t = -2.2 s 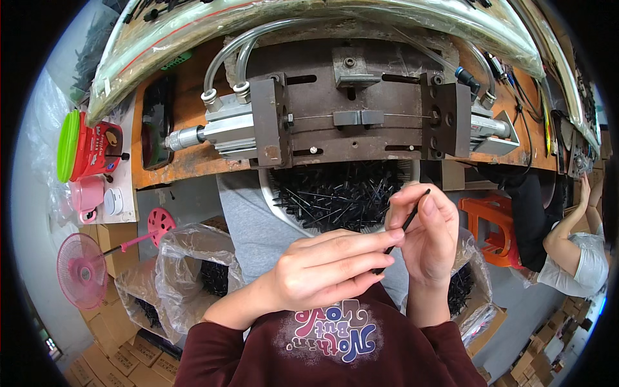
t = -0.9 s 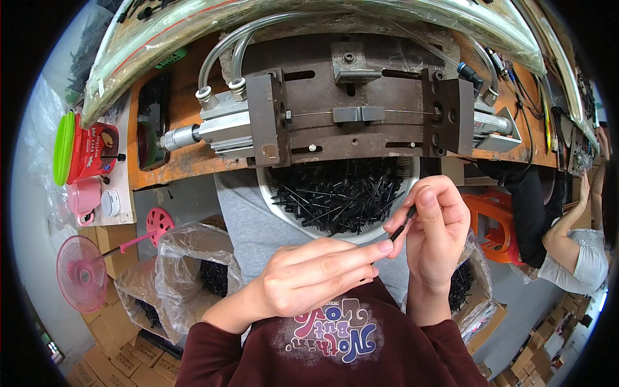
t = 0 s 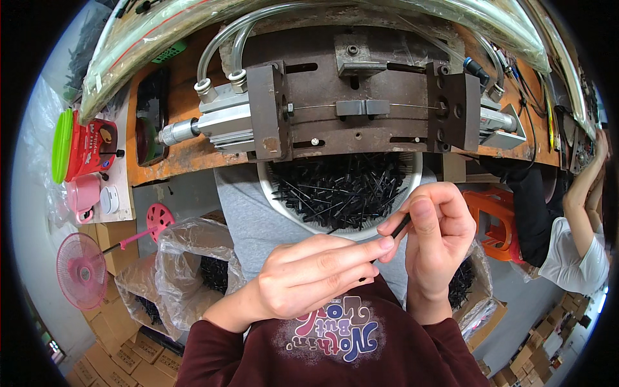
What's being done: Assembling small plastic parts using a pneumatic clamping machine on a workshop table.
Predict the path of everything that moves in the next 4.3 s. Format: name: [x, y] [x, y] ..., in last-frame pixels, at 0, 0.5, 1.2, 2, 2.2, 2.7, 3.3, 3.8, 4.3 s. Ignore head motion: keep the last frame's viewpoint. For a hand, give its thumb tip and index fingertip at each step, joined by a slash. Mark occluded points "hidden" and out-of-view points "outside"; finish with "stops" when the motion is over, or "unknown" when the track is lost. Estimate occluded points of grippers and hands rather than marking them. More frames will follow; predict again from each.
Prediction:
black plastic stem part: [393, 235] [393, 219] [367, 107] hidden hidden hidden hidden hidden hidden
black plastic stem part: hidden hidden outside outside outside [368, 120] [367, 101] stops
left hand: [360, 277]/[372, 262] [357, 272]/[367, 257] [368, 173]/[369, 155] [384, 249]/[379, 202] [368, 221]/[345, 160] [368, 200]/[366, 159] [367, 172]/[367, 153] stops
right hand: [415, 202]/[406, 200] [386, 222]/[380, 221] [405, 213]/[401, 204] outside outside [444, 11]/outside outside outside unknown

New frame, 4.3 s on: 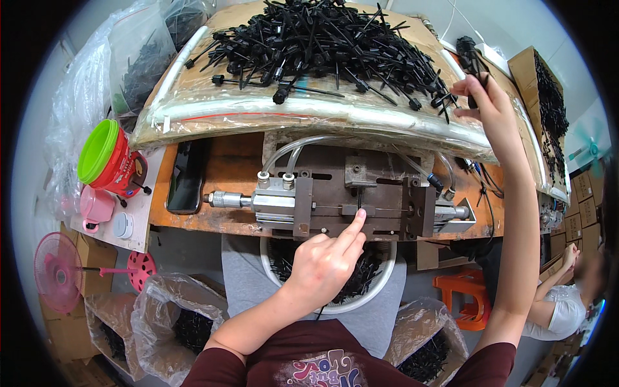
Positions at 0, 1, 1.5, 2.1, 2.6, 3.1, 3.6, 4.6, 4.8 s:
black plastic stem part: hidden [389, 273] [369, 236] [359, 205] [358, 224] hidden hidden hidden hidden
black plastic stem part: hidden [389, 233] [413, 236] [421, 252] [377, 277] [359, 217] [360, 207] hidden hidden
black plastic stem part: hidden [404, 227] [424, 233] [434, 244] [395, 265] [437, 249] [439, 260] [360, 210] [360, 208]
black plastic stem part: hidden hidden hidden hidden hidden [424, 271] [427, 281] [416, 278] [415, 280]
left hand: [356, 255]/[358, 241] [374, 291]/[383, 272] [360, 280]/[367, 263] [357, 253]/[358, 239] [370, 292]/[377, 267] [350, 266]/[356, 248] [352, 252]/[357, 238] [360, 254]/[360, 238] [361, 252]/[358, 238]
right hand: [471, 76]/[461, 83] [393, 247]/[377, 254] [413, 244]/[397, 256] [420, 259]/[404, 270] [383, 279]/[371, 286] [426, 256]/[404, 257] [421, 270]/[405, 256] [440, 272]/[404, 253] [436, 272]/[403, 266]

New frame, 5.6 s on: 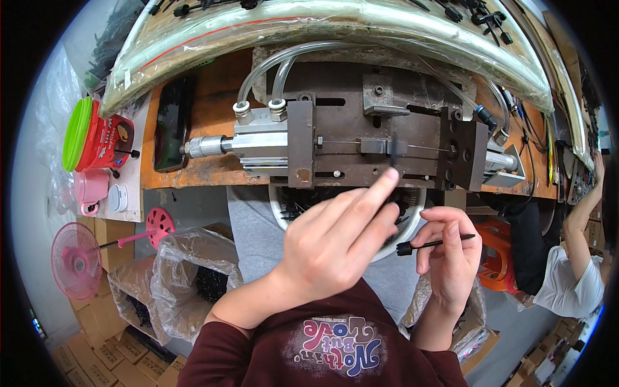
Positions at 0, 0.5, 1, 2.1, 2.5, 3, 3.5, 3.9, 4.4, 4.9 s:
black plastic stem part: [393, 160] [385, 142] [381, 171] hidden hidden hidden hidden hidden hidden hidden
black plastic stem part: [432, 244] [433, 240] [427, 232] [383, 140] [381, 138] [384, 155] hidden hidden hidden hidden
black plastic stem part: hidden hidden hidden hidden hidden hidden hidden [547, 42] [406, 183] [383, 143]
black plastic stem part: hidden hidden hidden hidden hidden outside [504, 2] [542, 57] [441, 226] [480, 235]
left hand: [386, 229]/[391, 207] [384, 205]/[384, 185] [395, 283]/[412, 265] [380, 203]/[382, 186] [376, 202]/[380, 186] [378, 226]/[379, 209] [400, 286]/[407, 233] [400, 262]/[400, 231] [389, 238]/[401, 220] [376, 208]/[382, 187]
right hand: [449, 222]/[425, 212] [427, 244]/[425, 228] [414, 240]/[421, 233] outside outside outside [524, 10]/[521, 2] [534, 34]/[520, 36] [410, 209]/[392, 195] [525, 285]/[463, 175]

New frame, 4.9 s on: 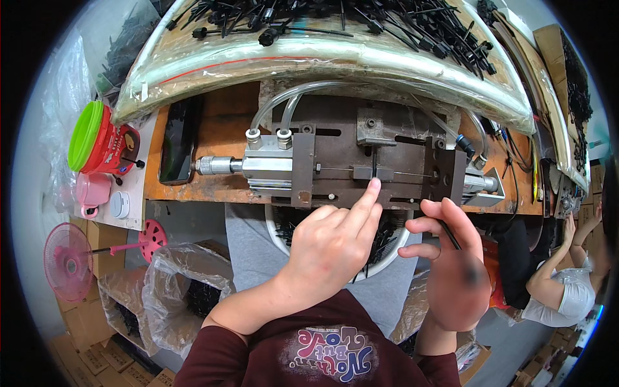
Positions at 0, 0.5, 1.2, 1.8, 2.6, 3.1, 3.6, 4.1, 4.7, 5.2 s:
black plastic stem part: [457, 247] [409, 216] [376, 220] [394, 251] [403, 268] [404, 268] [401, 264] [380, 206] [375, 168] [376, 173]
left hand: [367, 227]/[372, 208] [367, 225]/[372, 207] [368, 270]/[371, 228] [366, 302]/[380, 270] [366, 314]/[375, 302] [366, 308]/[377, 298] [366, 306]/[377, 292] [364, 262]/[372, 243] [369, 223]/[374, 208] [372, 235]/[375, 220]
right hand: [498, 286]/[443, 197] [390, 260]/[404, 245] [368, 263]/[376, 246] [422, 223]/[407, 216] [437, 235]/[417, 238] [432, 233]/[416, 235] [422, 243]/[412, 240] [400, 241]/[392, 234] [433, 234]/[428, 226] [409, 32]/[441, 28]

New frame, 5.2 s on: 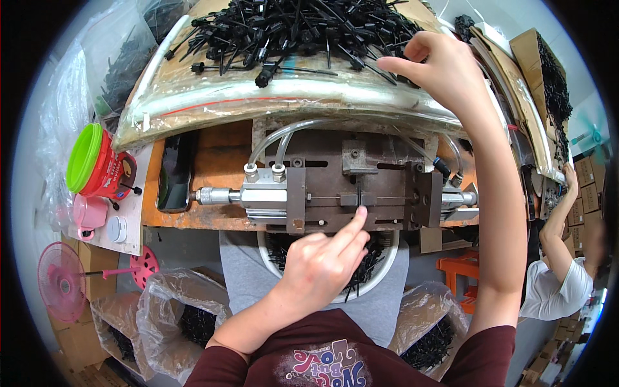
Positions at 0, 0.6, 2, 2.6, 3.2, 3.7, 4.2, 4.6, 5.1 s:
black plastic stem part: hidden hidden [372, 271] [359, 201] [359, 193] [355, 218] hidden hidden hidden
black plastic stem part: hidden hidden hidden [447, 251] [433, 263] [396, 285] [358, 200] [358, 195] [355, 220]
black plastic stem part: hidden hidden [412, 248] [442, 231] [436, 245] [413, 254] [407, 248] [407, 260] [362, 284]
black plastic stem part: hidden hidden hidden [453, 249] [441, 264] [450, 269] [440, 253] [440, 258] [422, 253]
left hand: [359, 255]/[361, 241] [359, 322]/[376, 298] [338, 284]/[353, 256] [353, 260]/[359, 242] [358, 248]/[358, 233] [364, 322]/[382, 289] [354, 250]/[359, 235] [352, 247]/[357, 231] [361, 308]/[369, 284]
right hand: [386, 66]/[415, 57] [408, 81]/[418, 68] [401, 262]/[398, 244] [449, 261]/[449, 236] [441, 277]/[445, 253] [418, 283]/[418, 263] [448, 252]/[432, 248] [462, 248]/[439, 254] [457, 238]/[426, 253]

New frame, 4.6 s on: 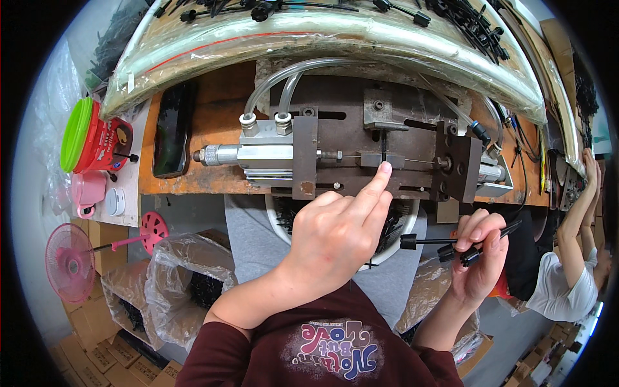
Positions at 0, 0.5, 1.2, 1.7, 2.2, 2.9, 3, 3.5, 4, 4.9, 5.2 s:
black plastic stem part: [384, 155] [379, 186] hidden hidden hidden hidden hidden hidden hidden hidden hidden
black plastic stem part: [437, 241] [384, 268] [384, 155] [382, 180] hidden hidden hidden hidden hidden hidden hidden
black plastic stem part: [472, 242] [453, 233] [448, 246] [418, 237] [384, 153] hidden hidden hidden hidden hidden hidden
black plastic stem part: [486, 245] [476, 240] [468, 251] [455, 247] [445, 245] [408, 219] [386, 186] [382, 153] [381, 154] hidden hidden
left hand: [372, 216]/[380, 199] [379, 293]/[391, 267] [376, 216]/[382, 197] [391, 278]/[408, 255] [378, 216]/[381, 197] [389, 263]/[398, 249] [380, 241]/[387, 218] [376, 215]/[380, 197] [375, 216]/[379, 201] [360, 289]/[375, 262] [365, 290]/[380, 266]
right hand: [498, 235]/[471, 236] [493, 221]/[457, 234] [471, 233]/[446, 243] [451, 234]/[433, 213] [442, 242]/[434, 236] [414, 233]/[401, 237] [422, 230]/[405, 232] [414, 242]/[408, 239] [499, 72]/[505, 70] [507, 63]/[476, 8] [479, 47]/[474, 13]

